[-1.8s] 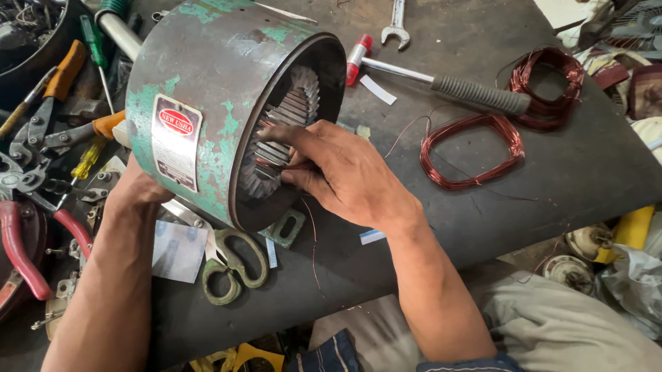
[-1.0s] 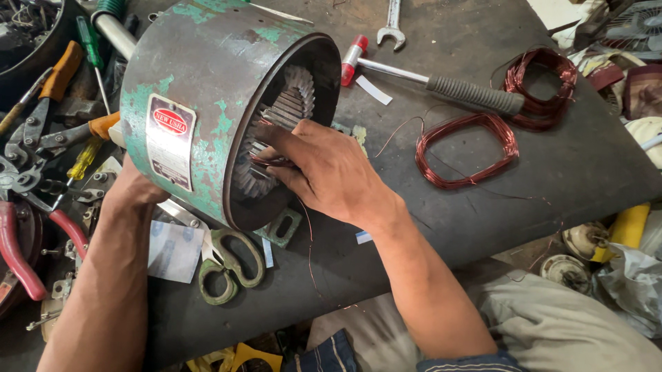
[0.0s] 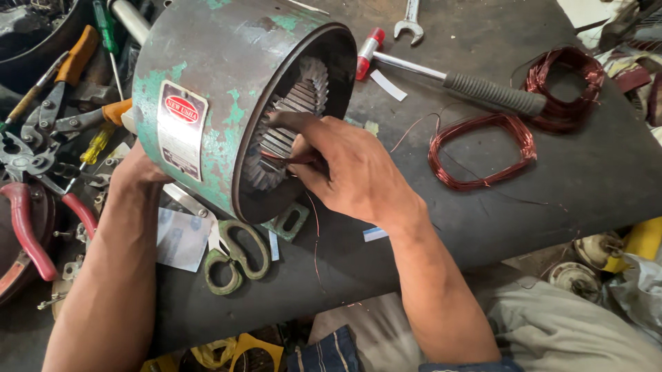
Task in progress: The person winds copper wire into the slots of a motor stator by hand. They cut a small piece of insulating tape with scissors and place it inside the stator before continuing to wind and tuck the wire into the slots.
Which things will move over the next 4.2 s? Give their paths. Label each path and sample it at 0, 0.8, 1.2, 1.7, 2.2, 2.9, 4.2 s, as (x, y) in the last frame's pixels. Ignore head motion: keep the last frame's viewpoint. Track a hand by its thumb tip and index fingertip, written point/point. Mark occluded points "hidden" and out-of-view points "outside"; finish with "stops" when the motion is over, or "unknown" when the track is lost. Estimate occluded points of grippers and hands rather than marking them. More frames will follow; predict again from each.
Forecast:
copper wire coil: (295, 153) (282, 149) (283, 141) (283, 134) (285, 130) (288, 142) (298, 157)
left hand: (208, 165)/(207, 123) (210, 159)/(204, 126) (211, 160)/(207, 140) (204, 170)/(207, 145) (197, 164)/(197, 138) (200, 162)/(196, 129) (217, 156)/(213, 124)
right hand: (294, 168)/(279, 119) (282, 165)/(269, 119) (275, 160)/(270, 119) (278, 161)/(271, 125) (271, 159)/(269, 128) (284, 160)/(273, 104) (298, 172)/(281, 116)

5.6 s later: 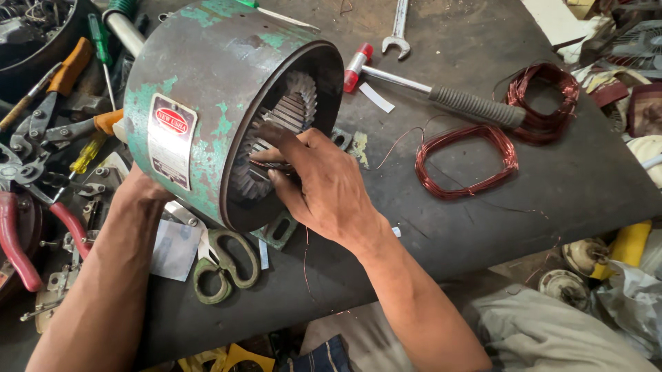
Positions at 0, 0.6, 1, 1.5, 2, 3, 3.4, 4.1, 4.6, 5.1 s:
copper wire coil: (277, 157) (274, 153) (273, 152) (269, 147) (279, 159) (288, 165) (273, 148) (268, 141) (265, 140) (265, 136)
left hand: (205, 167)/(201, 145) (189, 178)/(190, 141) (185, 183)/(188, 147) (187, 176)/(185, 143) (193, 179)/(195, 151) (211, 155)/(210, 125) (200, 171)/(200, 125) (201, 177)/(201, 147) (187, 172)/(186, 131) (190, 176)/(186, 140)
right hand: (280, 174)/(265, 126) (272, 168)/(263, 125) (273, 170)/(261, 123) (268, 169)/(258, 132) (279, 176)/(265, 130) (282, 184)/(260, 129) (276, 171)/(261, 152) (274, 177)/(258, 158) (259, 168)/(255, 154) (263, 167)/(259, 149)

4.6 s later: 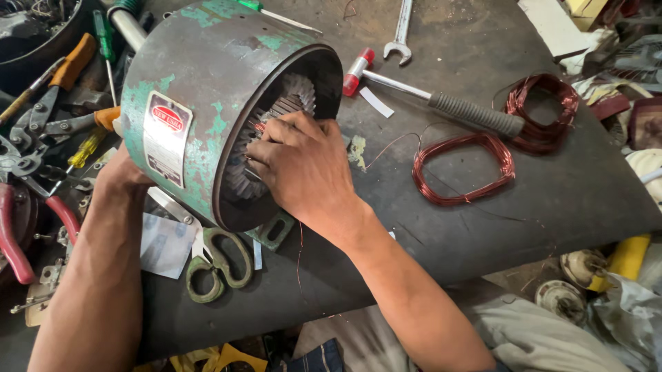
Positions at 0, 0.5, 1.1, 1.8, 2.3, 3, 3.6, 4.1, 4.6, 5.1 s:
copper wire coil: (263, 141) (263, 137) (262, 138) (261, 135) (262, 137) hidden hidden hidden hidden (274, 154)
left hand: (186, 170)/(186, 129) (188, 174)/(185, 138) (176, 166)/(180, 133) (186, 174)/(183, 134) (191, 173)/(188, 132) (209, 140)/(210, 121) (221, 144)/(226, 110) (225, 142)/(228, 109) (223, 140)/(227, 108) (218, 136)/(228, 110)
right hand: (256, 168)/(252, 154) (260, 167)/(256, 150) (256, 168)/(254, 151) (254, 167)/(253, 149) (250, 160)/(252, 135) (259, 163)/(272, 150) (269, 155)/(265, 121) (257, 143)/(254, 125) (274, 147)/(265, 124) (280, 170)/(264, 153)

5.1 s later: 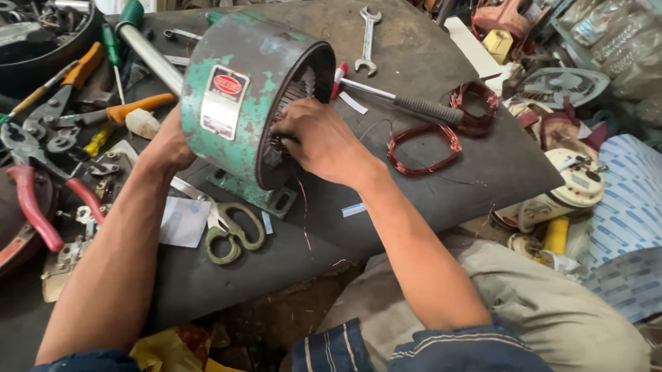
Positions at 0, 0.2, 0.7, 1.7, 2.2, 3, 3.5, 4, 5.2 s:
copper wire coil: (283, 132) (287, 132) (286, 131) (273, 119) (272, 117) (284, 128) (293, 144) (290, 141) (286, 130)
left hand: (231, 124)/(237, 104) (228, 132)/(233, 116) (215, 145)/(215, 122) (199, 166)/(201, 129) (183, 129)/(184, 118) (199, 171)/(202, 142) (210, 170)/(212, 138) (208, 169)/(210, 136) (184, 176)/(188, 140)
right hand: (288, 145)/(275, 131) (288, 154)/(281, 138) (280, 147)/(280, 136) (273, 143)/(270, 128) (279, 140)/(269, 132) (290, 150)/(289, 141) (290, 152)/(296, 137) (286, 154)/(293, 145) (288, 145)/(279, 131)

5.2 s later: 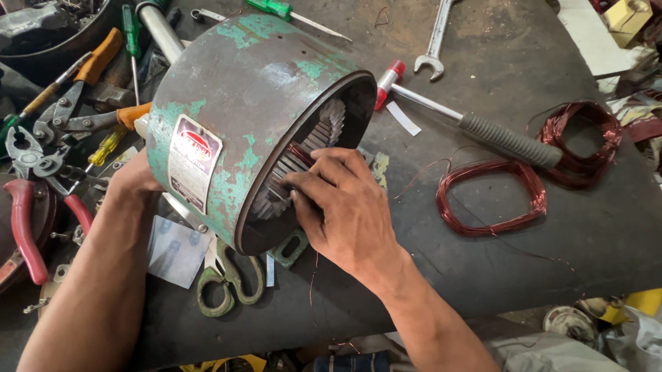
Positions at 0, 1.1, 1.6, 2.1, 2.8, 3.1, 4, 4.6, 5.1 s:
copper wire coil: (300, 170) (304, 203) (311, 191) (309, 201) stops
white insulating sheet with blue print: (178, 252) (178, 252) (178, 252) (178, 252) (178, 252) (178, 252) (187, 247) (164, 244) (195, 278)
small white and blue insulating strip: (372, 274) (372, 274) (372, 274) (372, 274) (372, 274) (372, 274) (378, 277) (380, 285) (409, 284)
left hand: (200, 183)/(207, 143) (175, 152)/(200, 125) (171, 187)/(214, 149) (163, 175)/(222, 155) (193, 160)/(220, 148) (134, 128)/(211, 121) (200, 267)/(161, 222) (141, 281)/(114, 232) (174, 326)/(157, 284)
right hand: (298, 194)/(288, 178) (307, 222)/(305, 201) (303, 209)/(302, 201) (331, 222)/(326, 195) (387, 129)/(390, 109) (406, 137)/(409, 113) (382, 281)/(378, 256) (384, 285)/(376, 264) (409, 278)/(408, 252)

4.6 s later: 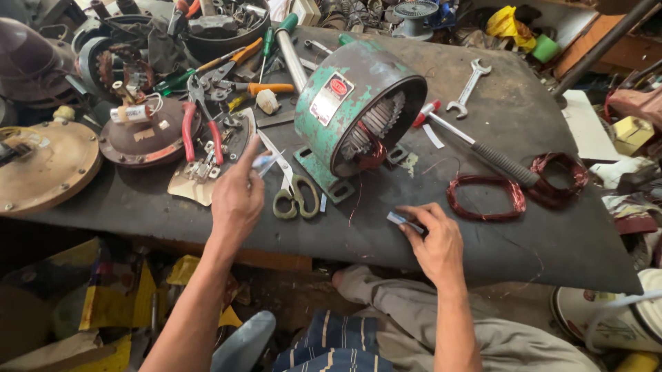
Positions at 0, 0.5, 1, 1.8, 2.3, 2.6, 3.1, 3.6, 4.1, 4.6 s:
green-handled scissors: (289, 176) (289, 176) (289, 176) (289, 176) (289, 176) (285, 174) (311, 213) (326, 283) (286, 253) (286, 249)
white insulating sheet with blue print: (264, 164) (273, 195) (305, 231) (303, 229) (278, 213) (247, 197) (265, 189) (269, 179) (277, 178) (282, 181)
small white and blue insulating strip: (400, 220) (420, 223) (296, 232) (284, 227) (249, 210) (213, 196) (234, 188) (237, 181) (248, 178) (251, 180)
left hand: (254, 174)/(255, 137) (264, 207)/(260, 181) (289, 235)/(298, 221) (289, 230)/(297, 220) (249, 214)/(259, 206) (215, 200)/(226, 194) (237, 193)/(243, 191) (240, 185)/(248, 186) (250, 186)/(256, 178) (255, 188)/(259, 177)
right hand: (402, 225)/(400, 208) (419, 224)/(423, 205) (308, 231)/(308, 216) (282, 215)/(284, 205) (300, 188)/(288, 176) (286, 202)/(283, 178) (311, 240)/(312, 200) (329, 330)/(329, 278) (274, 283)/(282, 244) (270, 280)/(286, 240)

